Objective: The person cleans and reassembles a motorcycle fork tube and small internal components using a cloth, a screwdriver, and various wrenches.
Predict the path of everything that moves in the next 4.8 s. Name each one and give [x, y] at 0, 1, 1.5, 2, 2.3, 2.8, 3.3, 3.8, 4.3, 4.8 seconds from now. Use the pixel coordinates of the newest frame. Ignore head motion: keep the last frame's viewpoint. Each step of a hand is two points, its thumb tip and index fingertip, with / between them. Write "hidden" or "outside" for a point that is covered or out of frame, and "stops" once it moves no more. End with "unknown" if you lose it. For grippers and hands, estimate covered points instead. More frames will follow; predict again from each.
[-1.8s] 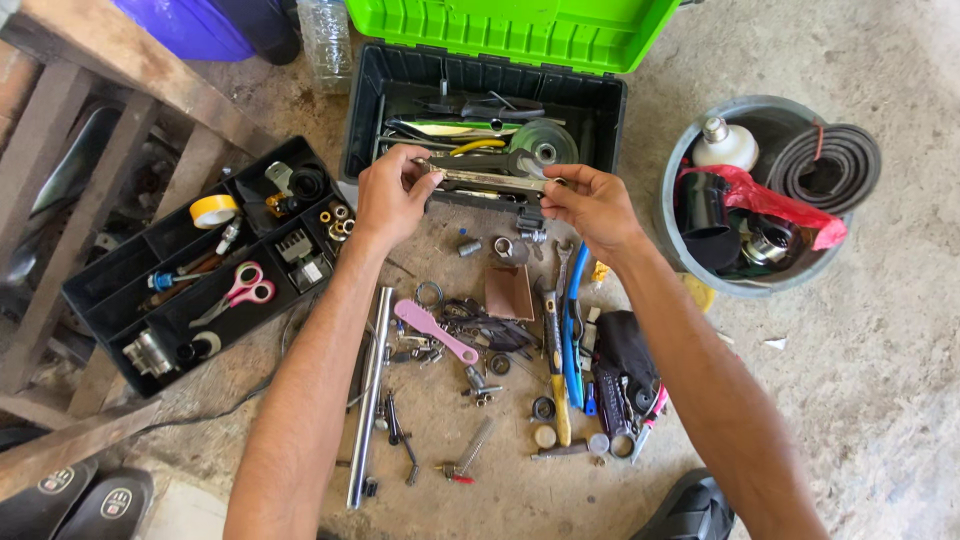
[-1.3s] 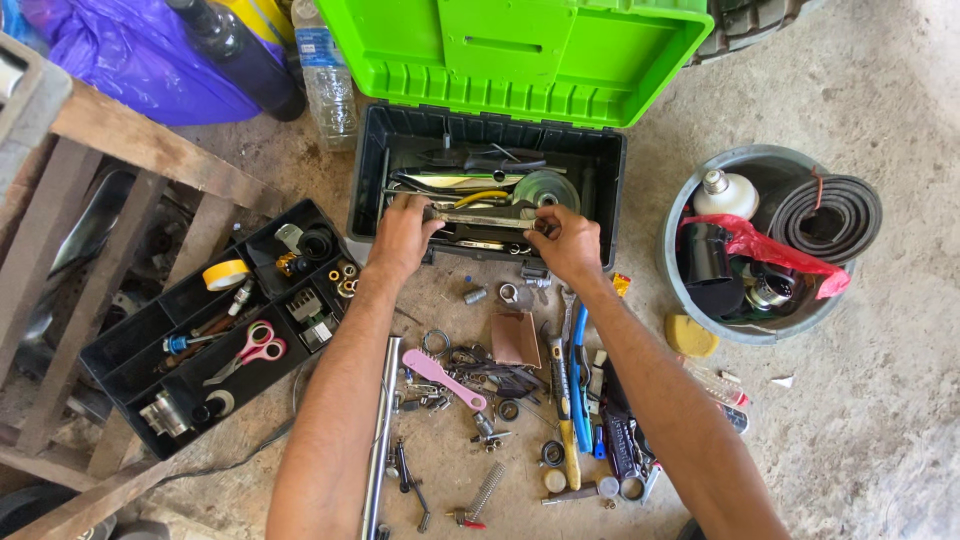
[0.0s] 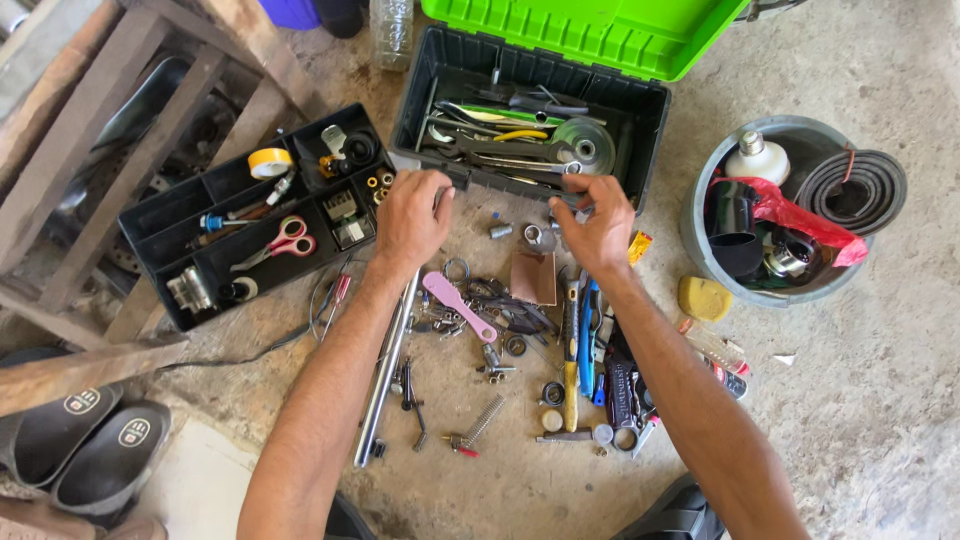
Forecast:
small dark metal bit: hidden hidden hidden hidden [481, 294] [572, 477] outside outside outside [382, 428]
left hand: [450, 191]/[446, 187] [414, 297]/[411, 286] [406, 314]/[402, 301] [415, 314]/[409, 301] [425, 314]/[418, 299] [486, 476]/[524, 434] outside outside outside [361, 460]/[352, 442]
right hand: [556, 203]/[568, 181] [468, 309]/[450, 299] [460, 298]/[462, 289] [462, 290]/[468, 285] [472, 302]/[477, 301] [602, 483]/[576, 480] outside outside [612, 509]/[579, 508] [413, 422]/[397, 395]

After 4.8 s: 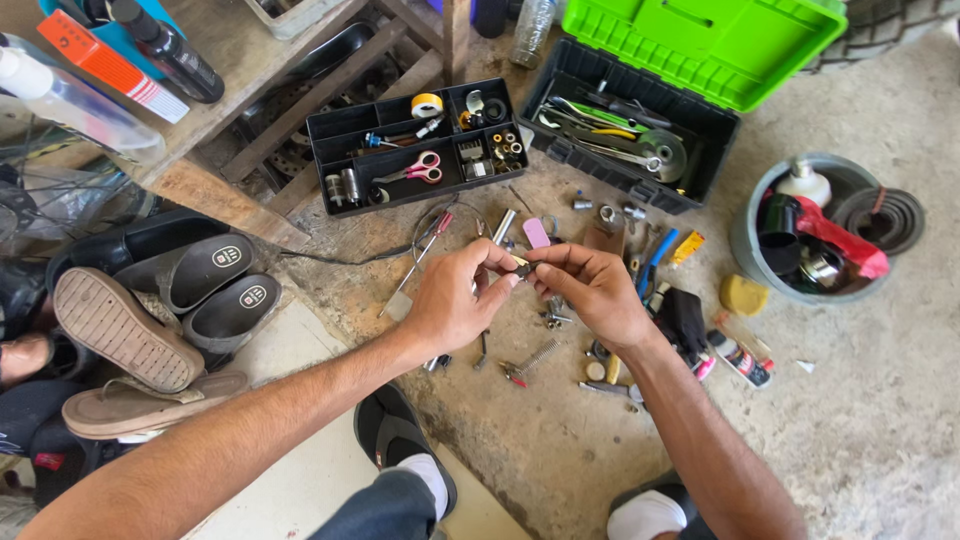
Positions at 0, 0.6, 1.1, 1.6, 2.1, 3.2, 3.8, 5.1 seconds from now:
small dark metal bit: [523, 268] [460, 189] [459, 133] hidden hidden hidden hidden hidden
long red-handled screwdriver: [425, 252] [425, 252] [425, 252] [425, 252] [425, 252] [438, 260] [483, 231] [736, 324]
left hand: [512, 280]/[507, 267] [455, 198]/[453, 185] [450, 148]/[445, 138] [447, 141]/[441, 129] [483, 152]/[472, 139] [451, 250]/[441, 243] [509, 218]/[499, 207] [614, 339]/[609, 326]
right hand: [544, 271]/[529, 258] [473, 193]/[469, 182] [470, 139]/[472, 121] [504, 139]/[507, 127] [539, 154]/[542, 145] [550, 258]/[551, 254] [574, 268]/[576, 262] [828, 301]/[840, 293]

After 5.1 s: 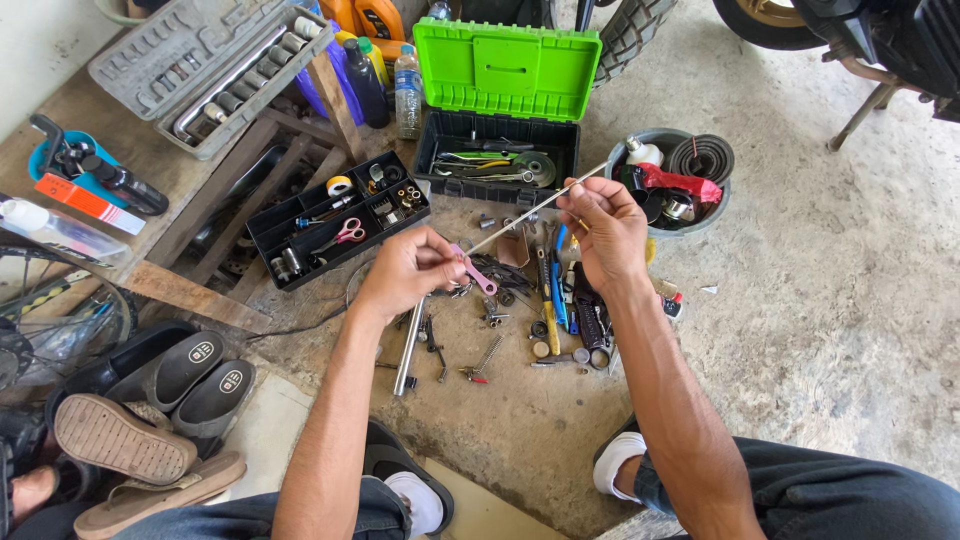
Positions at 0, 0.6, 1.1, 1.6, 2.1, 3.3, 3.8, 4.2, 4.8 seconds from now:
long red-handled screwdriver: [519, 219] [522, 233] [531, 230] [501, 215] [502, 228] [552, 161] [533, 217] [520, 223] [508, 202]
black cloth: [583, 288] [583, 288] [583, 288] [583, 288] [573, 287] [515, 202] [520, 212] [554, 191] [647, 132]
left hand: [461, 266]/[454, 258] [488, 304]/[480, 289] [484, 303]/[504, 284] [480, 283]/[489, 277] [487, 279]/[493, 274] [501, 208]/[497, 211] [496, 246]/[478, 248] [476, 253]/[459, 264] [462, 244]/[464, 260]
right hand: [580, 191]/[588, 185] [549, 206]/[558, 186] [557, 193]/[563, 165] [576, 203]/[587, 187] [560, 277]/[591, 250] [511, 221]/[509, 177] [527, 220]/[518, 190] [556, 198]/[555, 172] [615, 144]/[660, 109]

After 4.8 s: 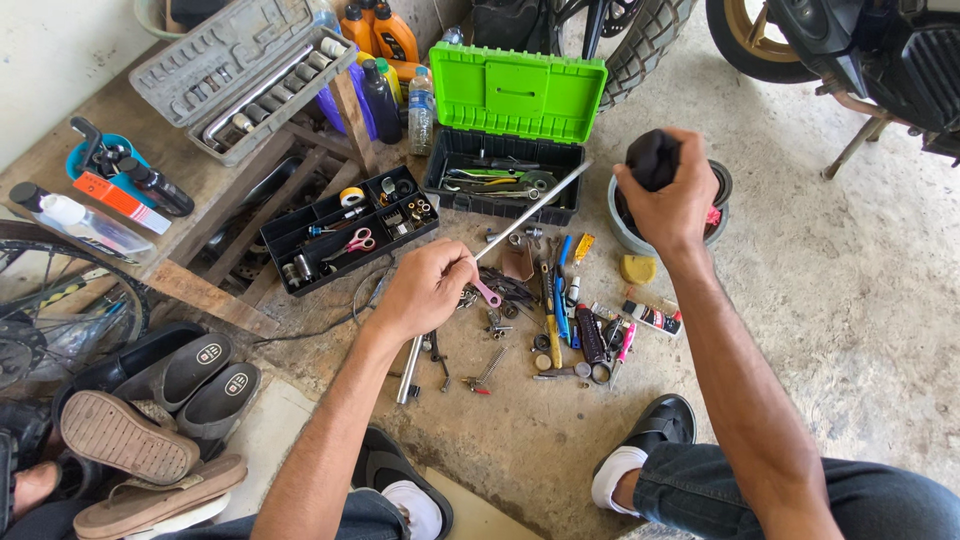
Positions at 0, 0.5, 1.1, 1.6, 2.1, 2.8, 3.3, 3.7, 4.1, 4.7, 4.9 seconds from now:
long red-handled screwdriver: [519, 220] [538, 217] [536, 252] [527, 215] [434, 160] [478, 157] [471, 156] [520, 169] [556, 232] [544, 211] [547, 229]
black cloth: [651, 158] [499, 253] [562, 224] [698, 154] [538, 237] [551, 255] [539, 245] [554, 231] [602, 212] [550, 257] [582, 233]
left hand: [473, 259]/[474, 274] [490, 264]/[491, 250] [506, 279]/[503, 284] [485, 262]/[484, 277] [483, 204]/[491, 207] [513, 209]/[514, 213] [504, 208]/[507, 212] [508, 228]/[514, 238] [537, 285]/[535, 291] [517, 266]/[513, 265] [517, 275]/[512, 270]
right hand: [621, 168]/[664, 137] [507, 277]/[481, 228] [551, 210]/[560, 200] [655, 157]/[691, 143] [544, 223]/[547, 198] [532, 262]/[526, 231] [520, 277]/[525, 227] [536, 235]/[549, 198] [581, 197]/[589, 185] [532, 239]/[536, 227] [567, 212]/[571, 208]

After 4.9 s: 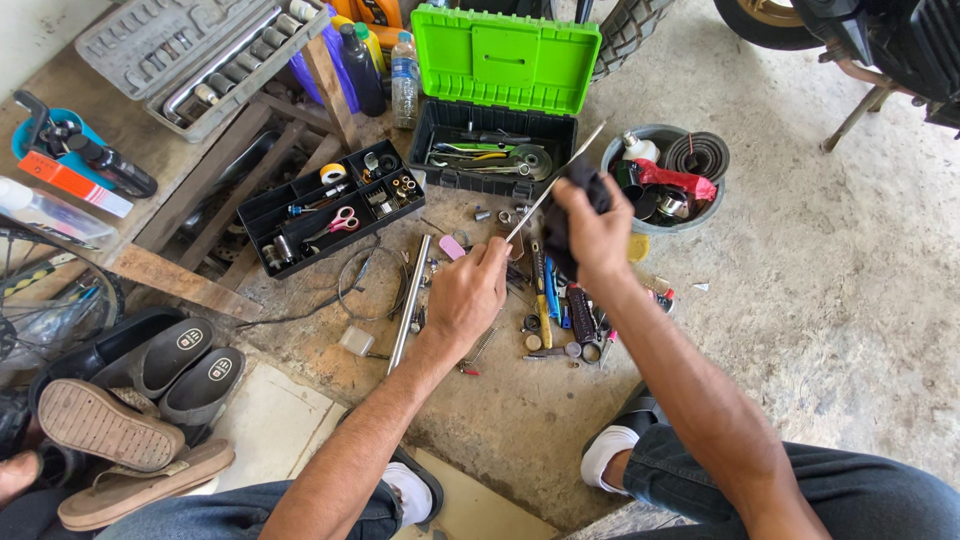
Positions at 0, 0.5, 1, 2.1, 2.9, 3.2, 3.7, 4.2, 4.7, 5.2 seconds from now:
long red-handled screwdriver: [535, 206] [520, 191] [521, 220] [496, 236] [487, 236] [481, 208] [479, 186] [473, 170] [469, 185] [468, 193]
black cloth: [571, 210] [517, 235] [495, 245] [575, 216] [574, 285] stops
left hand: [504, 254]/[499, 249] [482, 234]/[479, 212] [475, 266]/[471, 252] [464, 259]/[455, 269] [463, 252]/[457, 258] [456, 223]/[449, 227] [464, 187]/[453, 183] [453, 174]/[450, 169] [446, 186]/[446, 183] [444, 189]/[447, 191]
right hand: [556, 187]/[561, 183] [500, 237]/[515, 216] [498, 263]/[472, 230] [572, 223]/[589, 203] [560, 227]/[570, 212] [549, 193]/[547, 181] [540, 203]/[543, 205] [517, 173]/[512, 169] [509, 188]/[511, 184] [509, 194]/[517, 188]

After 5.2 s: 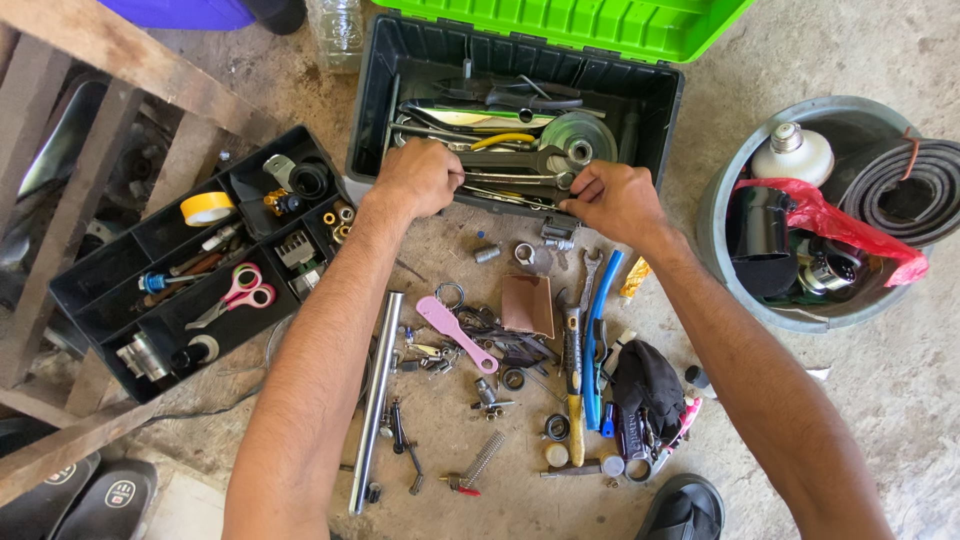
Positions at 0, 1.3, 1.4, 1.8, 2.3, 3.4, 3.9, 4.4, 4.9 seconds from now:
chrome fork tube: [375, 402] [375, 402] [375, 402] [375, 402] [383, 365] [408, 372] [452, 469] outside outside
left hand: [455, 185]/[460, 186] [414, 270]/[406, 267] [412, 288]/[404, 285] [385, 339]/[381, 338] [396, 392]/[399, 368] [422, 358]/[397, 354] [469, 418]/[470, 421] outside outside
right hand: [565, 205]/[580, 192] [501, 275]/[505, 259] [497, 290]/[504, 273] [496, 341]/[502, 322] [492, 375]/[498, 357] [519, 381]/[528, 360] [584, 433]/[593, 408] outside outside

